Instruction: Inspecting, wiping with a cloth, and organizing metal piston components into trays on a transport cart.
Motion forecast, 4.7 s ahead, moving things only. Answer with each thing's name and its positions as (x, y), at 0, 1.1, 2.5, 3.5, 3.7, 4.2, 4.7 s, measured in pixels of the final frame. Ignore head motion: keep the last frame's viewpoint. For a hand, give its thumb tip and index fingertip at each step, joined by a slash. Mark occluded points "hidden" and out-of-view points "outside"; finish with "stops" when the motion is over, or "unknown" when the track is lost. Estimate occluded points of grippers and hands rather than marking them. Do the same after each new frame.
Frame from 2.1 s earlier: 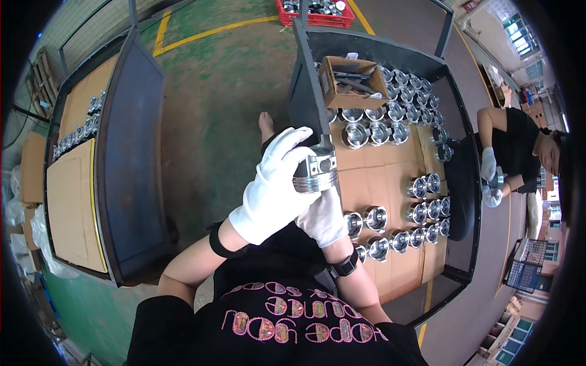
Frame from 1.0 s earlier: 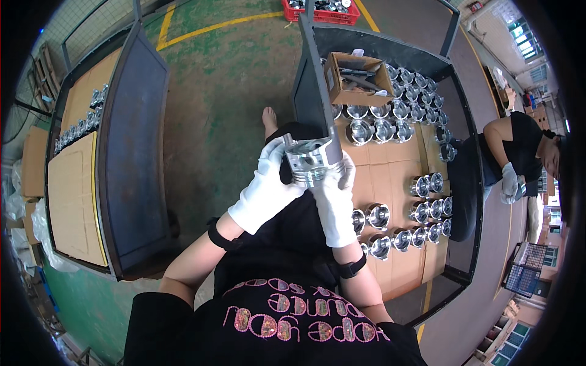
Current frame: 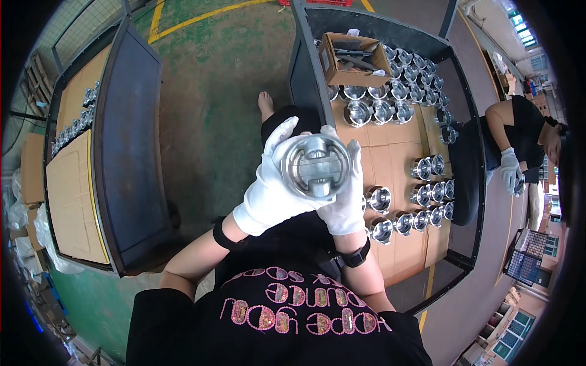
metal piston: (315, 167) (327, 181) (405, 196) stops
metal piston: (357, 113) (357, 113) (357, 116) (333, 151) (317, 147) (305, 138) (306, 138)
left hand: (327, 192)/(309, 128) (329, 194)/(344, 158) (258, 183)/(257, 165) (319, 155)/(318, 146) (313, 168)/(300, 128) (315, 157)/(297, 122) (309, 161)/(288, 124)
right hand: (356, 144)/(322, 130) (344, 183)/(350, 160) (349, 126)/(352, 120) (362, 140)/(341, 136) (347, 144)/(319, 141) (339, 142)/(320, 125) (346, 138)/(298, 132)

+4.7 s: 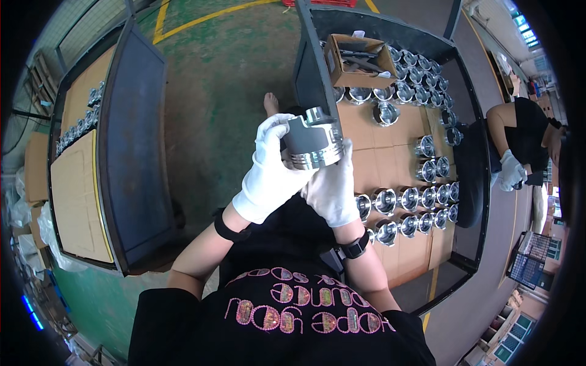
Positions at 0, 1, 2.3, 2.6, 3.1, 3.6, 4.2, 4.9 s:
metal piston: (312, 140) (329, 177) (373, 156) (367, 167) (360, 169) stops
metal piston: (385, 113) (385, 113) (385, 113) (385, 113) (385, 113) (384, 113) (358, 147) (298, 149)
left hand: (314, 163)/(294, 125) (329, 194)/(326, 146) (346, 185)/(350, 133) (315, 168)/(312, 128) (284, 160)/(279, 130) (242, 186)/(235, 164) (328, 177)/(323, 151) (299, 165)/(286, 134)
right hand: (351, 140)/(304, 134) (357, 142)/(327, 127) (383, 165)/(379, 158) (370, 173)/(367, 172) (389, 153)/(388, 155) (378, 125)/(380, 118) (377, 158)/(373, 140) (322, 140)/(294, 133)

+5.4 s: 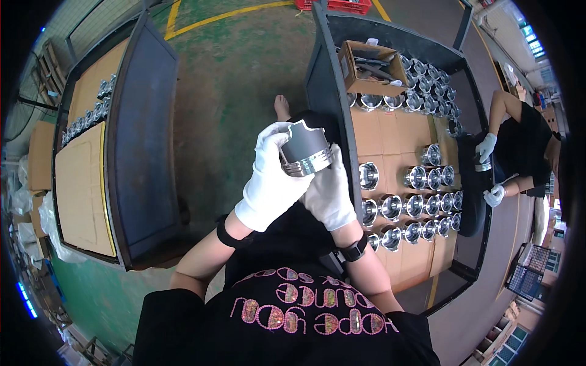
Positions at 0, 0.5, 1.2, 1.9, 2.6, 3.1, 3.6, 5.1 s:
metal piston: (305, 149) (317, 145) (320, 159) (314, 164) (370, 164) (393, 170) (401, 177) (393, 174)
metal piston: (351, 99) (351, 99) (351, 99) (351, 99) (351, 99) (351, 99) (351, 99) (391, 138)
left hand: (309, 167)/(291, 136) (306, 167)/(288, 130) (328, 182)/(303, 133) (324, 194)/(305, 129) (344, 190)/(347, 137) (282, 167)/(276, 139) (284, 164)/(282, 146) (320, 186)/(312, 151)
right hand: (336, 144)/(302, 138) (322, 161)/(342, 128) (360, 147)/(328, 125) (363, 141)/(328, 124) (378, 171)/(374, 162) (385, 179)/(384, 180) (393, 170)/(391, 169) (406, 147)/(396, 139)

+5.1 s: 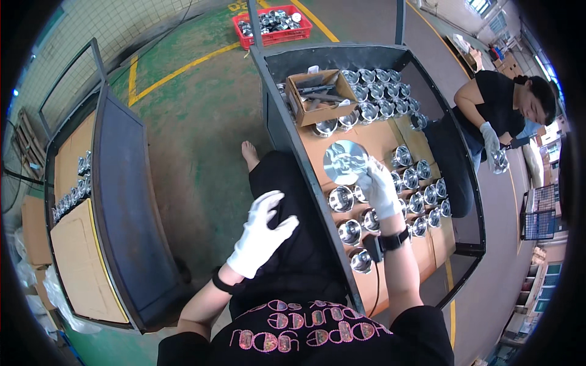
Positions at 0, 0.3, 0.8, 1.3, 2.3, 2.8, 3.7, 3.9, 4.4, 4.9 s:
metal piston: (346, 162) (310, 190) (281, 198) (270, 198) (281, 189) (293, 217) (308, 201) (351, 179) (328, 172) (328, 173)
left hand: (293, 224)/(278, 195) (302, 200)/(306, 192) (293, 209)/(278, 183) (284, 207)/(258, 184) (267, 204)/(255, 184) (311, 225)/(292, 184) (311, 224)/(293, 181) (305, 210)/(280, 171) (243, 212)/(226, 192) (243, 224)/(231, 209)
right hand: (366, 163)/(356, 157) (341, 184)/(327, 176) (312, 182)/(283, 181) (308, 183)/(286, 178) (282, 202)/(302, 166) (325, 174)/(294, 167) (300, 226)/(300, 217) (358, 157)/(352, 174) (323, 163)/(326, 167) (322, 134)/(321, 129)

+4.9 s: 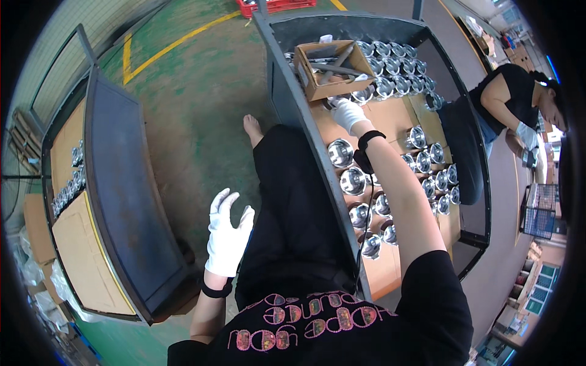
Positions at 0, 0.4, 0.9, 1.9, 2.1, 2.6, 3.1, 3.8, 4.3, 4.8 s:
metal piston: (335, 102) (337, 108) (341, 100) (285, 207) (284, 213) (273, 211) (244, 221) (241, 222) stops
left hand: (248, 211)/(234, 196) (250, 213)/(235, 198) (258, 215)/(245, 198) (300, 204)/(272, 177) (300, 204)/(281, 182) (289, 206)/(270, 178) (257, 223)/(226, 199) (252, 231)/(220, 202) (250, 228)/(225, 205) (259, 231)/(231, 208)
right hand: (332, 108)/(331, 103) (330, 113)/(333, 107) (336, 101)/(335, 96) (320, 174)/(290, 171) (311, 177)/(283, 177) (309, 176)/(280, 173) (267, 199)/(237, 205) (278, 195)/(253, 196) (275, 194)/(249, 194) (257, 207)/(236, 217)

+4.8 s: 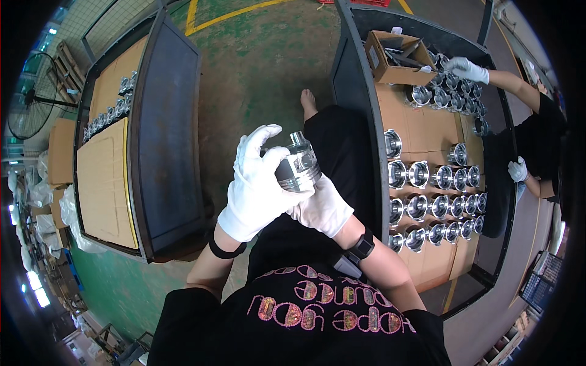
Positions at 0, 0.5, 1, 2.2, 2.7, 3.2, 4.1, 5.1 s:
metal piston: (297, 165) (299, 151) (306, 147) (313, 145) (338, 176) (319, 164) (359, 155) (399, 143)
left hand: (304, 185)/(285, 153) (303, 176)/(282, 140) (304, 172)/(281, 137) (295, 158)/(287, 134) (341, 193)/(324, 142) (331, 193)/(309, 133) (377, 184)/(380, 129) (293, 158)/(285, 133)
right hand: (304, 167)/(282, 169) (325, 148)/(314, 133) (341, 140)/(292, 144) (302, 168)/(334, 128) (363, 137)/(329, 127) (356, 137)/(326, 125) (388, 175)/(392, 168) (409, 102)/(408, 101)

